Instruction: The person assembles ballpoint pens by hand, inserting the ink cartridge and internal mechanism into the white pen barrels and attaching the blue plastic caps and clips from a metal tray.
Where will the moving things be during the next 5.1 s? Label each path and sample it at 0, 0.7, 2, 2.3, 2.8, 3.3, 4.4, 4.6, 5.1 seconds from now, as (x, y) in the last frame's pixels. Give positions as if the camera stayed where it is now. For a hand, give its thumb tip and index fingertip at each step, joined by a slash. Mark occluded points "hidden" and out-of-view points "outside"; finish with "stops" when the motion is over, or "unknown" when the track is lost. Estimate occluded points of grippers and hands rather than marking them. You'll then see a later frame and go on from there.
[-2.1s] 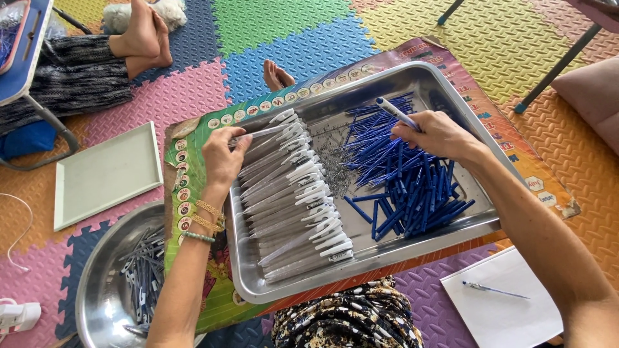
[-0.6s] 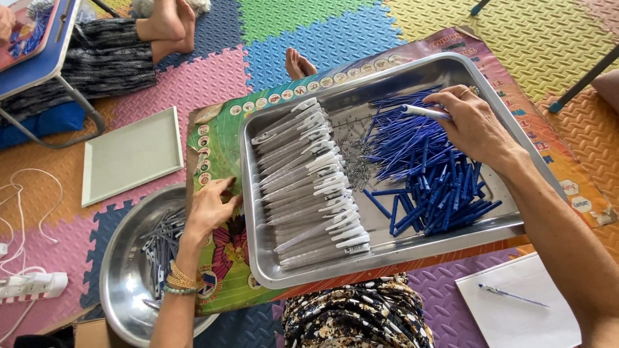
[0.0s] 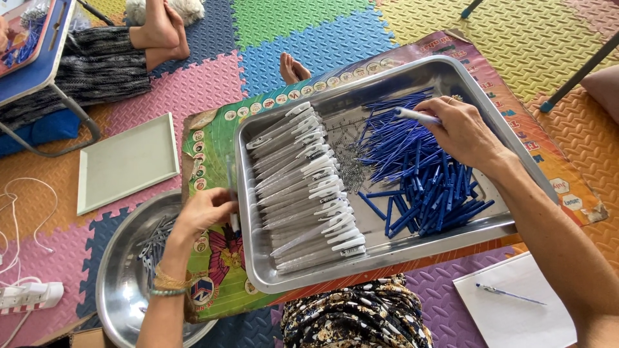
white and blue ballpoint pen: (420, 117) (368, 115) (398, 137) (394, 138) (381, 169) (372, 104) (407, 104) (465, 56) (445, 69)
white pen with clear barrel: (232, 193) (327, 171) (334, 167) (334, 167) (332, 169) (339, 175) (349, 195) (330, 164) (320, 120)
left hand: (239, 208)/(237, 197) (329, 169)/(342, 164) (340, 166)/(340, 150) (340, 163)/(339, 149) (340, 161)/(339, 150) (345, 175)/(349, 160) (357, 201)/(367, 164) (338, 173)/(344, 164) (333, 139)/(337, 134)
right hand: (421, 121)/(415, 111) (344, 128)/(336, 155) (341, 155)/(345, 149) (340, 152)/(345, 148) (340, 157)/(343, 159) (351, 122)/(342, 129) (383, 129)/(380, 143) (435, 73)/(427, 89) (427, 81)/(419, 97)

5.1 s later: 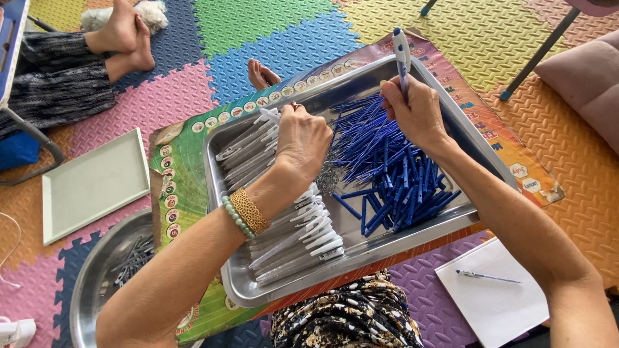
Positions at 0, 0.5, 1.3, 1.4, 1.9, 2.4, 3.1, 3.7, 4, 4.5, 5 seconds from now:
white and blue ballpoint pen: (402, 68) (401, 64) (393, 69) (384, 80) (372, 91) (393, 85) (338, 130) (367, 109) (365, 118) (364, 125) (337, 215)
white pen with clear barrel: (288, 126) (234, 139) (253, 175) (253, 175) (253, 175) (253, 175) hidden hidden hidden hidden hidden
white pen with clear barrel: hidden hidden hidden hidden hidden (162, 189) (308, 197) (314, 165) (308, 165) stops
left hand: (303, 144)/(306, 138) (244, 138)/(215, 126) (231, 173)/(233, 164) (208, 172)/(209, 161) (218, 218)/(208, 196) (177, 203)/(170, 188) (316, 185)/(312, 178) (324, 168)/(321, 146) (317, 168)/(313, 143) (320, 171)/(312, 146) (315, 166)/(308, 144)
right hand: (387, 81)/(381, 97) (382, 80)/(378, 97) (374, 91)/(372, 111) (372, 98)/(372, 117) (378, 108)/(379, 102) (367, 101)/(364, 124) (319, 137)/(311, 157) (333, 119)/(333, 121) (319, 146)/(325, 139) (316, 151)/(322, 148) (313, 182)/(308, 183)

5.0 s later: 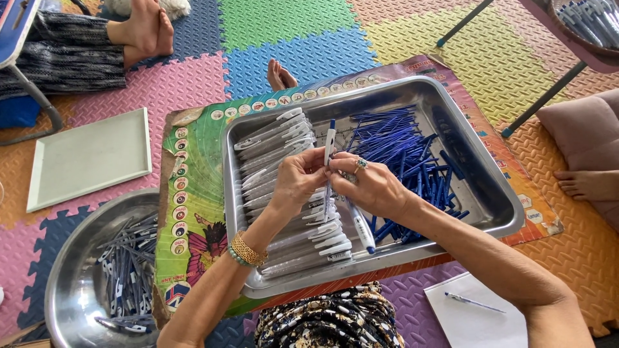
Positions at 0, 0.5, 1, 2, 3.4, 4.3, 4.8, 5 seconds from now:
white and blue ballpoint pen: (356, 217) (391, 108) (490, 57) (405, 118) (434, 104) (417, 112) (417, 110) (424, 104)
white pen with clear barrel: (328, 169) (336, 181) (333, 186) (343, 114) (275, 167) hidden hidden hidden
blue ink cartridge: hidden hidden hidden (381, 141) (376, 129) hidden hidden hidden
left hand: (340, 167)/(336, 146) (349, 180)/(353, 158) (347, 186)/(350, 163) (364, 130)/(368, 132) (250, 126)/(226, 110) (275, 146)/(279, 133) (230, 220)/(227, 198) (229, 214)/(225, 206)
right hand: (337, 182)/(331, 182) (363, 133)/(356, 138) (455, 74)/(448, 83) (385, 126)/(372, 140) (411, 123)/(408, 131) (417, 123)/(417, 118) (415, 118)/(417, 124) (418, 112)/(422, 130)

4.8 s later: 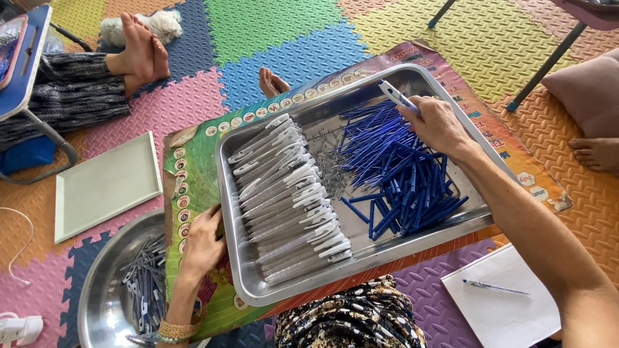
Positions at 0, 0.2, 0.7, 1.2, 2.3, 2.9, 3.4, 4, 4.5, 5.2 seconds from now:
white and blue ballpoint pen: (400, 100) (406, 93) (430, 90) (376, 140) (377, 133) (373, 135) (347, 225) (388, 73) (399, 81) (450, 92)
white pen with clear barrel: hidden hidden (215, 217) (259, 176) (312, 173) (313, 173) (311, 176) (323, 193) (319, 195) (336, 136)
left hand: (231, 232)/(226, 210) (230, 225)/(227, 218) (223, 229)/(215, 214) (250, 196)/(252, 179) (318, 173)/(315, 152) (323, 175)/(318, 156) (314, 174)/(312, 156) (331, 188)/(333, 165) (329, 191)/(334, 170) (361, 149)/(366, 146)
right hand: (399, 108)/(402, 113) (399, 102)/(408, 119) (402, 91)/(398, 122) (330, 158)/(324, 141) (321, 157)/(325, 149) (321, 159)/(323, 153) (316, 185)/(312, 186) (359, 99)/(361, 115) (387, 98)/(386, 93) (430, 109)/(424, 124)

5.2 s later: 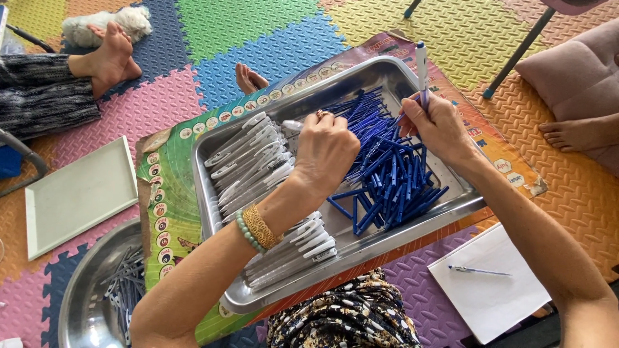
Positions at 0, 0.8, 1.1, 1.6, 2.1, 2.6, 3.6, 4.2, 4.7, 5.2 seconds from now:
white and blue ballpoint pen: (423, 82) (421, 81) (418, 83) (424, 113) (420, 124) (387, 132) (335, 159) (339, 198) (298, 115) (378, 149)
white pen with clear barrel: hidden hidden hidden hidden (198, 243) (175, 212) (265, 213) (267, 215) (285, 240) (279, 233)
left hand: (338, 144)/(343, 141) (262, 155)/(257, 134) (355, 163)/(356, 155) (278, 151)/(279, 136) (205, 251)/(195, 226) (183, 229)/(179, 201) (281, 209)/(281, 179) (282, 209)/(284, 185) (299, 231)/(301, 183) (297, 224)/(298, 174)
right hand: (404, 100)/(399, 116) (401, 103)/(392, 119) (397, 103)/(389, 119) (422, 136)/(428, 153) (411, 141)/(412, 145) (354, 143)/(342, 164) (286, 192)/(283, 184) (283, 199)/(295, 199) (295, 147)/(305, 162) (382, 160)/(390, 161)

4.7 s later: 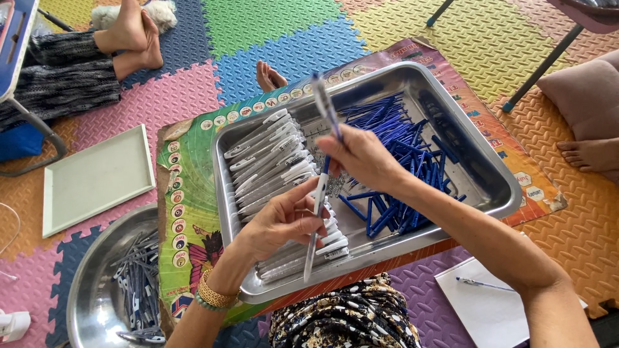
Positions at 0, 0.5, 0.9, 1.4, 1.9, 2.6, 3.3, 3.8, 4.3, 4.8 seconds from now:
white and blue ballpoint pen: (328, 111) (401, 151) (370, 122) (399, 102) (391, 113) (383, 129) (381, 127) (381, 129) (382, 128) (331, 168)
white pen with clear barrel: (315, 227) (307, 222) (310, 153) (266, 131) (262, 166) (271, 169) hidden hidden hidden hidden
white pen with clear barrel: hidden hidden hidden hidden hidden hidden hidden hidden (182, 262) (221, 192)
left hand: (320, 224)/(324, 178) (318, 217)/(321, 170) (340, 154)/(334, 156) (269, 144)/(289, 138) (262, 169)/(271, 154) (274, 178)/(278, 165) (210, 241)/(226, 220) (220, 257)/(228, 234) (188, 249)/(186, 226) (215, 194)/(204, 183)
right hand: (322, 141)/(330, 157) (405, 162)/(412, 164) (346, 139)/(338, 158) (369, 125)/(371, 138) (377, 125)/(379, 136) (394, 128)/(384, 116) (394, 129)/(382, 115) (393, 130)/(381, 120) (388, 131)/(378, 121) (297, 184)/(288, 184)

